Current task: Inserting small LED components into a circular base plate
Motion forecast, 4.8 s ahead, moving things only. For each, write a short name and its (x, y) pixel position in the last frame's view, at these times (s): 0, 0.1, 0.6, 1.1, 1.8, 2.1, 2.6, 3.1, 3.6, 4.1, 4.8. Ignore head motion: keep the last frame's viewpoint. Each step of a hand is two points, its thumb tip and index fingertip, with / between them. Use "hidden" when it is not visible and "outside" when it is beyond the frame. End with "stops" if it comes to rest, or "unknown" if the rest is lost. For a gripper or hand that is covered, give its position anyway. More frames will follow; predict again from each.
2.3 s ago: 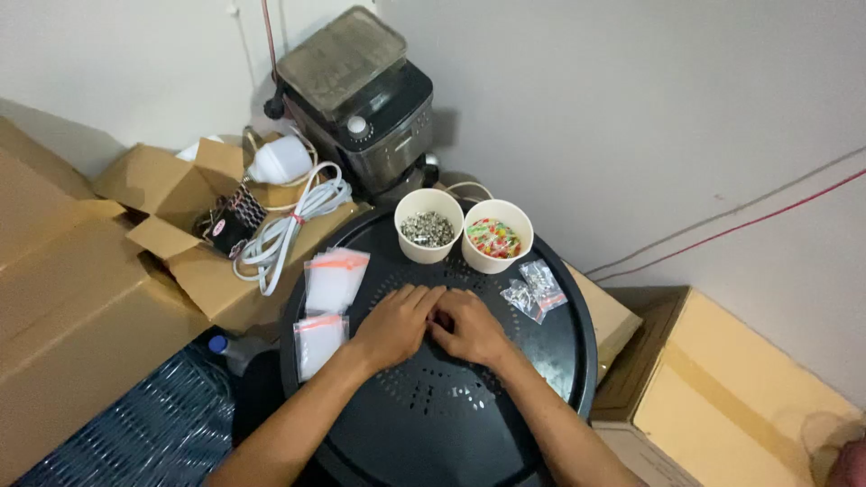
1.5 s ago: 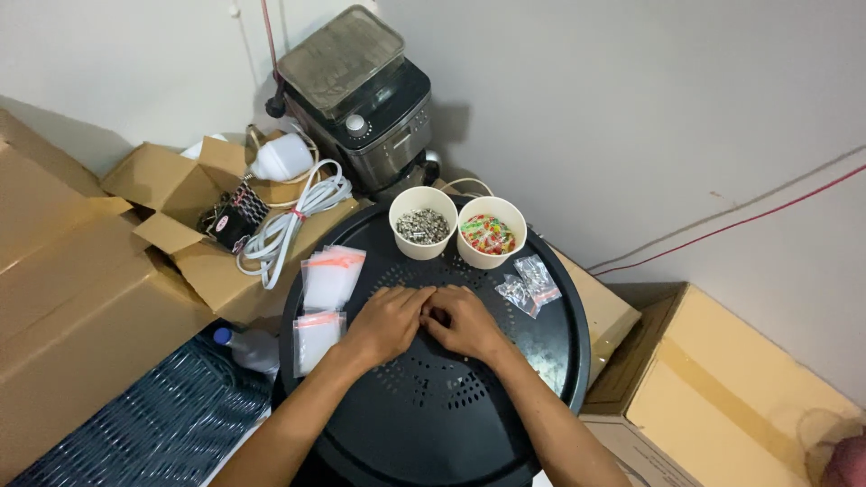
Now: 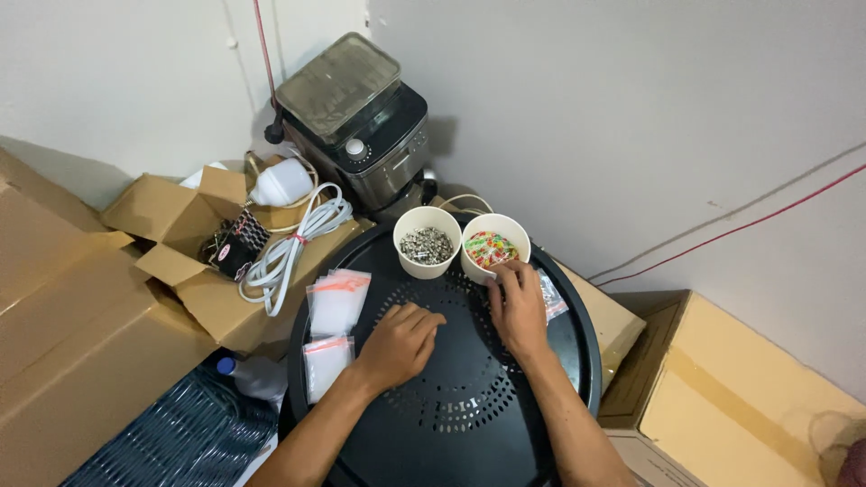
paper cup of colored LEDs: (494, 248) (495, 249) (495, 248) (494, 250) (502, 248) (512, 261) (497, 274) (473, 296) (481, 298) (502, 319) (546, 330)
left hand: (434, 327)/(444, 321) (434, 326)/(444, 321) (436, 330)/(445, 323) (444, 337)/(443, 323) (443, 312)/(447, 304) (434, 279)/(449, 261) (461, 276)/(454, 256) (444, 296)/(444, 263) (458, 302)/(457, 272) (472, 324)/(468, 294) (518, 342)/(525, 295)
right hand: (490, 281)/(491, 270) (493, 280)/(493, 272) (491, 279)/(495, 271) (489, 282)/(494, 275) (508, 287)/(509, 280) (518, 293)/(517, 287) (509, 312)/(506, 307) (501, 310)/(517, 270) (510, 302)/(504, 272) (533, 323)/(521, 287) (575, 351)/(578, 312)

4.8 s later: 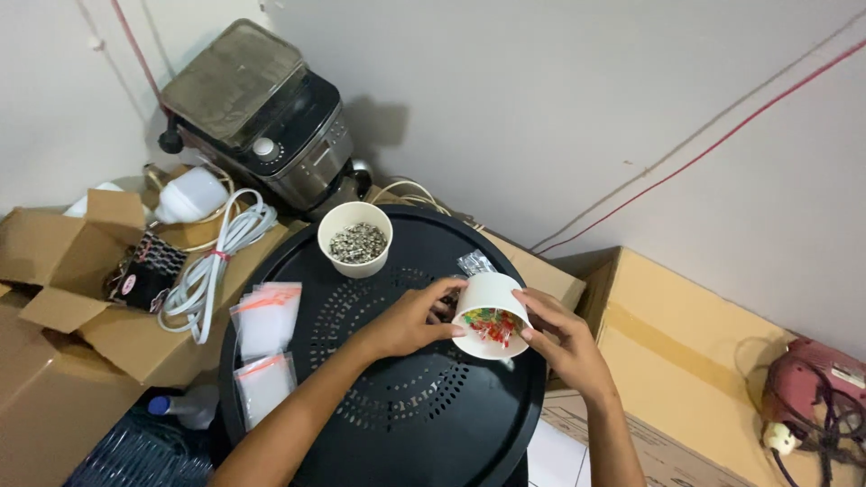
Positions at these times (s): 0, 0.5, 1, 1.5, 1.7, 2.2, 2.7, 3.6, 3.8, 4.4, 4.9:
paper cup of colored LEDs: (491, 315) (511, 325) (510, 324) (512, 319) (512, 318) (512, 314) stops
left hand: (464, 333)/(467, 284) (473, 345)/(489, 295) (472, 346)/(490, 295) (471, 344)/(491, 292) (472, 345)/(490, 292) (474, 359)/(484, 299) (472, 366)/(483, 307) (476, 369)/(477, 339) (477, 371)/(480, 341) (483, 368)/(492, 339) (486, 378)/(504, 342)
right hand: (521, 332)/(519, 292) (537, 349)/(534, 312) (534, 352)/(532, 315) (535, 350)/(532, 314) (535, 349)/(531, 315) (534, 348)/(530, 313) (535, 348)/(532, 314) (537, 344)/(536, 307) stops

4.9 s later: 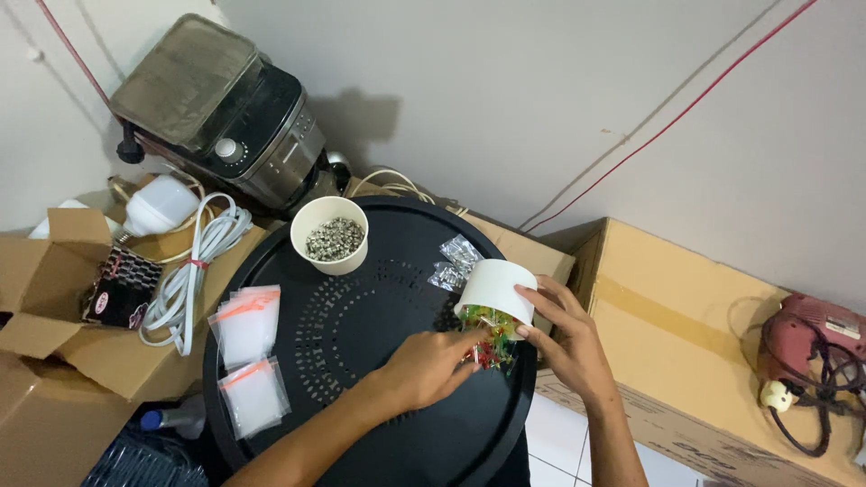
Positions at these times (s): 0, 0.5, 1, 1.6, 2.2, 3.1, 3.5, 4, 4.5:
paper cup of colored LEDs: (497, 296) (499, 297) (501, 295) (503, 293) (505, 290) (492, 254) (489, 250) (479, 244) (422, 224)
pile of colored LEDs: (492, 344) (493, 344) (494, 344) (488, 354) (481, 354) (489, 357) (502, 361) stops
left hand: (475, 366)/(492, 328) (476, 367)/(486, 321) (477, 368)/(487, 329) (475, 364)/(479, 335) (464, 356)/(453, 311) (489, 381)/(472, 319) (509, 385)/(496, 325) (514, 382)/(492, 319) (518, 389)/(501, 320)
right hand: (522, 327)/(518, 289) (524, 326)/(520, 289) (527, 324)/(524, 287) (532, 318)/(530, 280) (541, 304)/(542, 271) (536, 261)/(513, 245) (533, 259)/(511, 243) (524, 253)/(501, 236) (454, 215)/(447, 212)

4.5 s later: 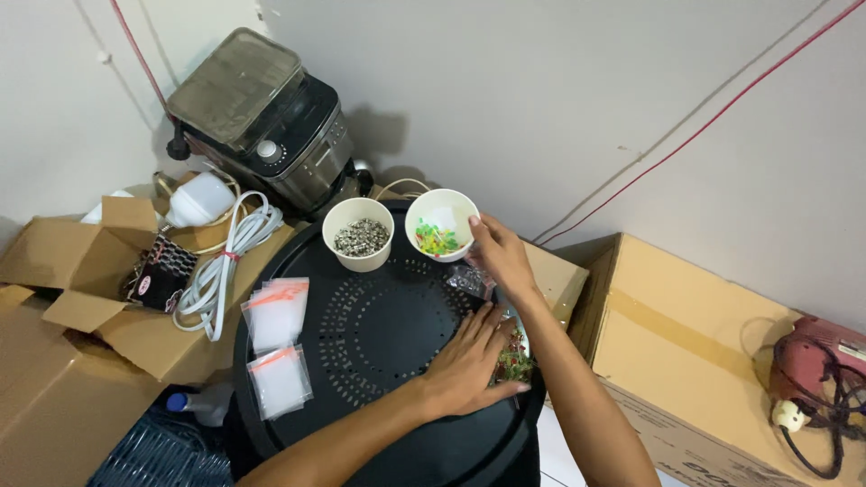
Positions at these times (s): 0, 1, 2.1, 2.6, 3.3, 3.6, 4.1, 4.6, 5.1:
pile of colored LEDs: (514, 358) (496, 371) (498, 365) (493, 365) (483, 368) (480, 367) (466, 375) stops
small clear bags of metal parts: (470, 280) (470, 280) (465, 270) (464, 266) (462, 260) (461, 257) (475, 266) stops
left hand: (527, 385)/(513, 320) (506, 396)/(509, 332) (494, 390)/(502, 334) (495, 390)/(504, 331) (495, 392)/(504, 333) (480, 390)/(489, 326) (453, 365)/(453, 348) (455, 377)/(449, 366) (445, 371)/(442, 372)
right hand: (473, 217)/(465, 216) (455, 231)/(453, 212) (466, 295)/(464, 250) (436, 257)/(439, 245) (438, 255)/(444, 248) (448, 267)/(450, 244) (486, 358)/(480, 346) (474, 364)/(475, 352) (475, 355)/(472, 339)

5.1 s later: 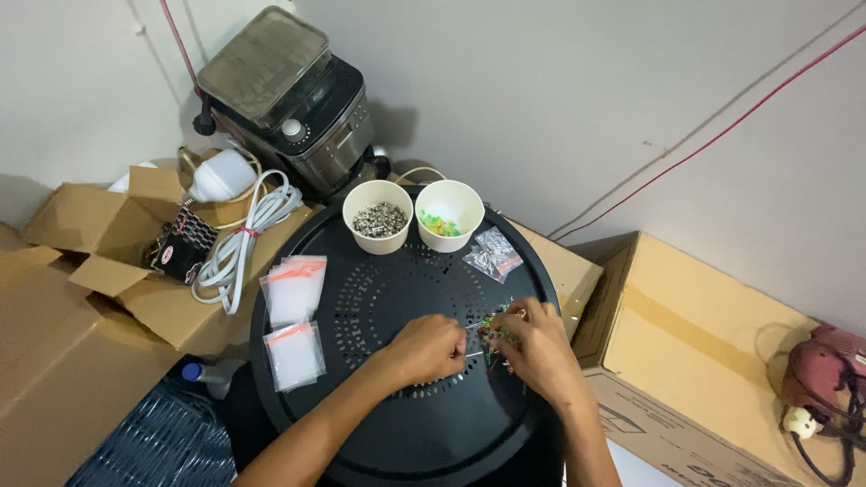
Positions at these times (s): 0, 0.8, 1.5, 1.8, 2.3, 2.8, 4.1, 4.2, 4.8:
small yellow-green LED: (472, 354) (474, 350) (469, 335) (469, 339) (469, 339) (465, 335) (443, 317) (446, 305) (422, 269)
left hand: (460, 355)/(456, 357) (462, 354)/(446, 354) (455, 342)/(442, 341) (459, 345)/(446, 345) (459, 344)/(443, 346) (456, 340)/(443, 341) (431, 320)/(436, 309) (417, 314)/(421, 303) (424, 327)/(428, 316)
right hand: (491, 341)/(489, 325) (509, 346)/(493, 341) (497, 346)/(490, 339) (505, 326)/(502, 322) (504, 317)/(494, 312) (502, 358)/(487, 354) (449, 326)/(446, 317) (449, 318)/(449, 304) (427, 276)/(422, 267)

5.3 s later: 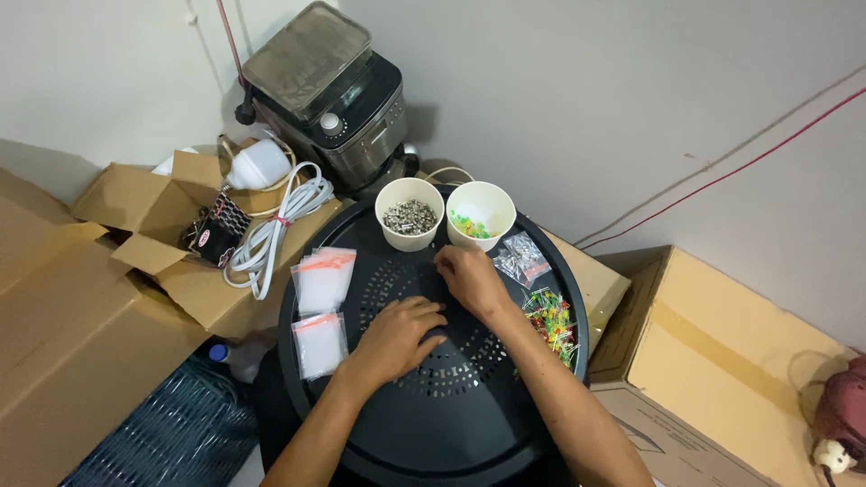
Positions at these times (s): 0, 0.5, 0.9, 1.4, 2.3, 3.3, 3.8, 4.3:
small LED with wire legs: hidden hidden hidden (502, 315) (467, 322) (424, 266) stops
left hand: (444, 334)/(447, 322) (443, 336)/(447, 321) (446, 336)/(449, 322) (450, 338)/(452, 326) (470, 329)/(466, 323) (426, 268)/(422, 275) stops
right hand: (442, 268)/(435, 263) (466, 268)/(459, 262) (527, 334)/(518, 332) (512, 342)/(513, 344) (467, 337)/(471, 321) (531, 308)/(534, 298) (561, 309)/(557, 303) (549, 305)/(544, 307)

